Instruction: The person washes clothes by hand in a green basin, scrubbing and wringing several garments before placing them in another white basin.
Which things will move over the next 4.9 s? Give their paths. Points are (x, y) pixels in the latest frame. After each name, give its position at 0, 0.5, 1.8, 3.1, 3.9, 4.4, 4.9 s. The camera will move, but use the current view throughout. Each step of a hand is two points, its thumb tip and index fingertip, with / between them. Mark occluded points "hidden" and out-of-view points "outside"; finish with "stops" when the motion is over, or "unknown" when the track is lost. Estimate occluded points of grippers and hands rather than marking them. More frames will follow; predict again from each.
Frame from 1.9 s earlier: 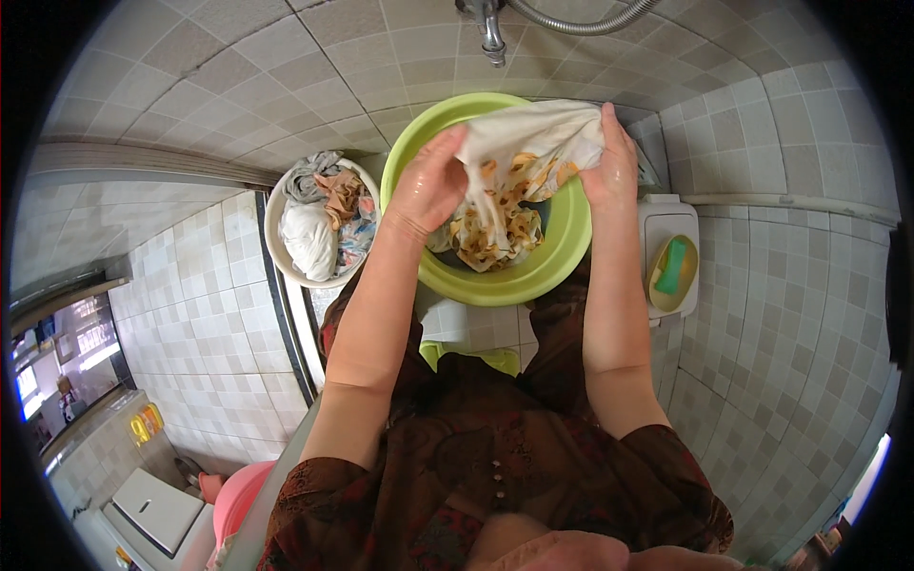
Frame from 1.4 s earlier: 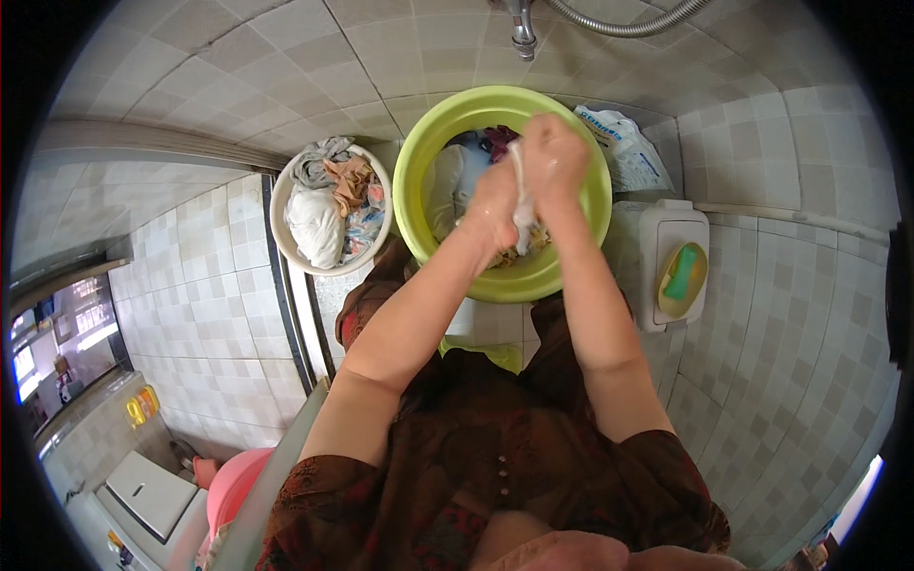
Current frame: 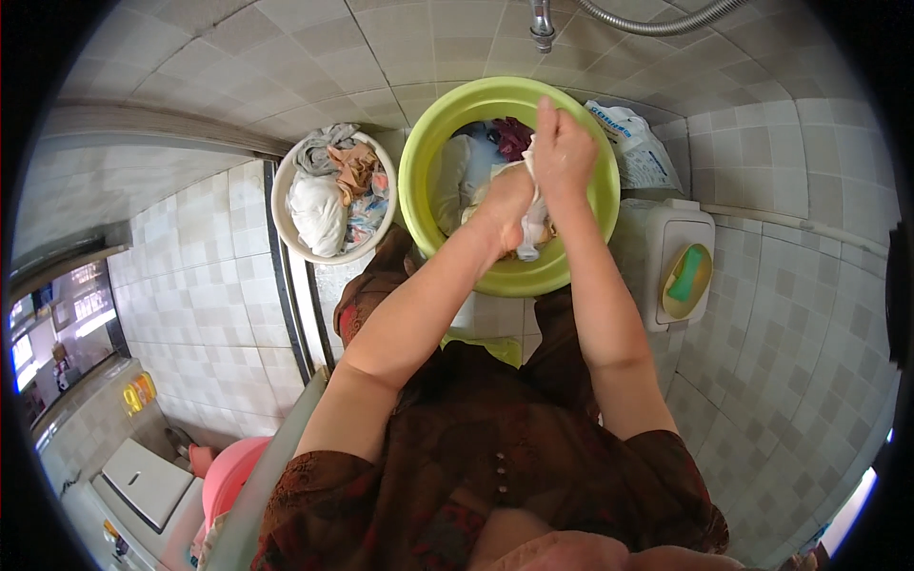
white garment with orange pattern: (528, 214) (504, 186) (512, 191) (504, 182) (525, 174) (506, 222) (482, 158)
left hand: (528, 149)/(542, 161) (472, 101)/(523, 112) (458, 129)/(484, 132) (466, 96)/(484, 112) (495, 138)/(481, 156) (501, 141)/(516, 154) (473, 133)/(494, 144)
right hand: (517, 114)/(524, 143) (545, 99)/(522, 120) (455, 169)/(466, 172) (538, 117)/(526, 116) (646, 112)/(632, 108) (508, 128)/(512, 141) (465, 162)/(472, 168)

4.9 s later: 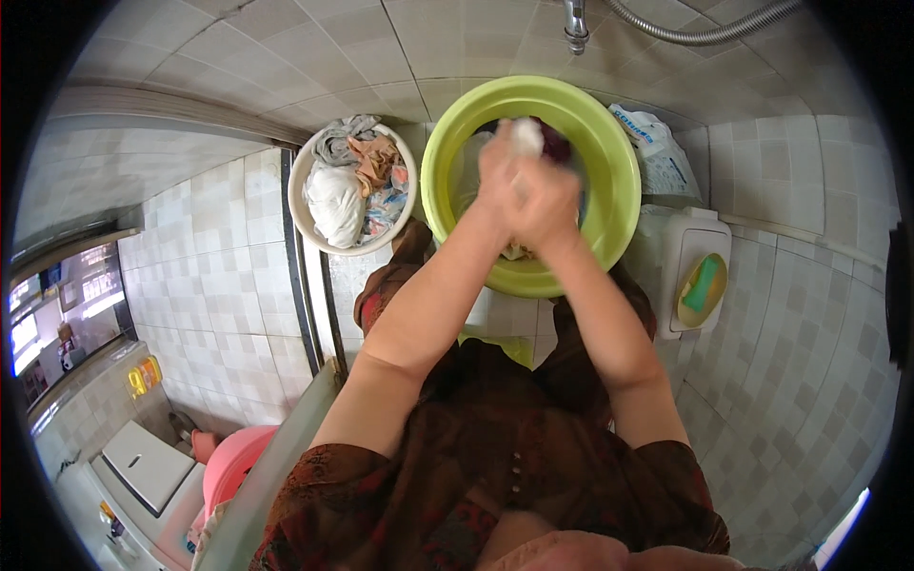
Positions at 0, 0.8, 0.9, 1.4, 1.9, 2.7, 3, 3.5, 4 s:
white garment with orange pattern: (524, 157) (545, 218) (522, 237) (541, 185) (537, 191) (555, 212) (547, 194) (555, 180) (541, 187)
left hand: (516, 132)/(536, 144) (559, 142)/(567, 145) (535, 140)/(533, 131) (516, 93)/(548, 104) (493, 115)/(514, 137) (551, 139)/(568, 150) (521, 91)/(539, 105) (558, 145)/(547, 146) (495, 118)/(519, 130)
right hand: (510, 159)/(515, 166) (552, 132)/(556, 149) (519, 148)/(522, 161) (576, 115)/(556, 126) (478, 195)/(485, 180) (554, 135)/(557, 136) (553, 143)/(545, 145) (661, 114)/(636, 109) (488, 198)/(495, 199)

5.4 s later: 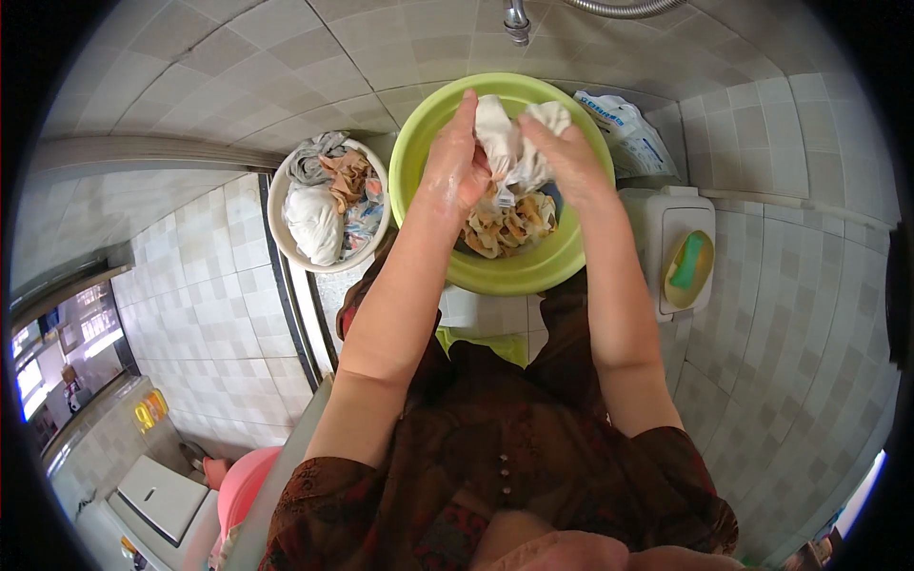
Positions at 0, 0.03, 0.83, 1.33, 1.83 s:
white garment with orange pattern: (511, 183) (512, 180) (500, 227) (480, 222) (504, 222)
left hand: (466, 95)/(487, 103) (466, 93)/(484, 104) (472, 135)/(486, 136) (460, 130)/(478, 133) (472, 126)/(484, 135)
right hand: (524, 109)/(512, 121) (534, 107)/(524, 114) (471, 151)/(483, 148) (446, 168)/(462, 164) (484, 145)/(490, 143)

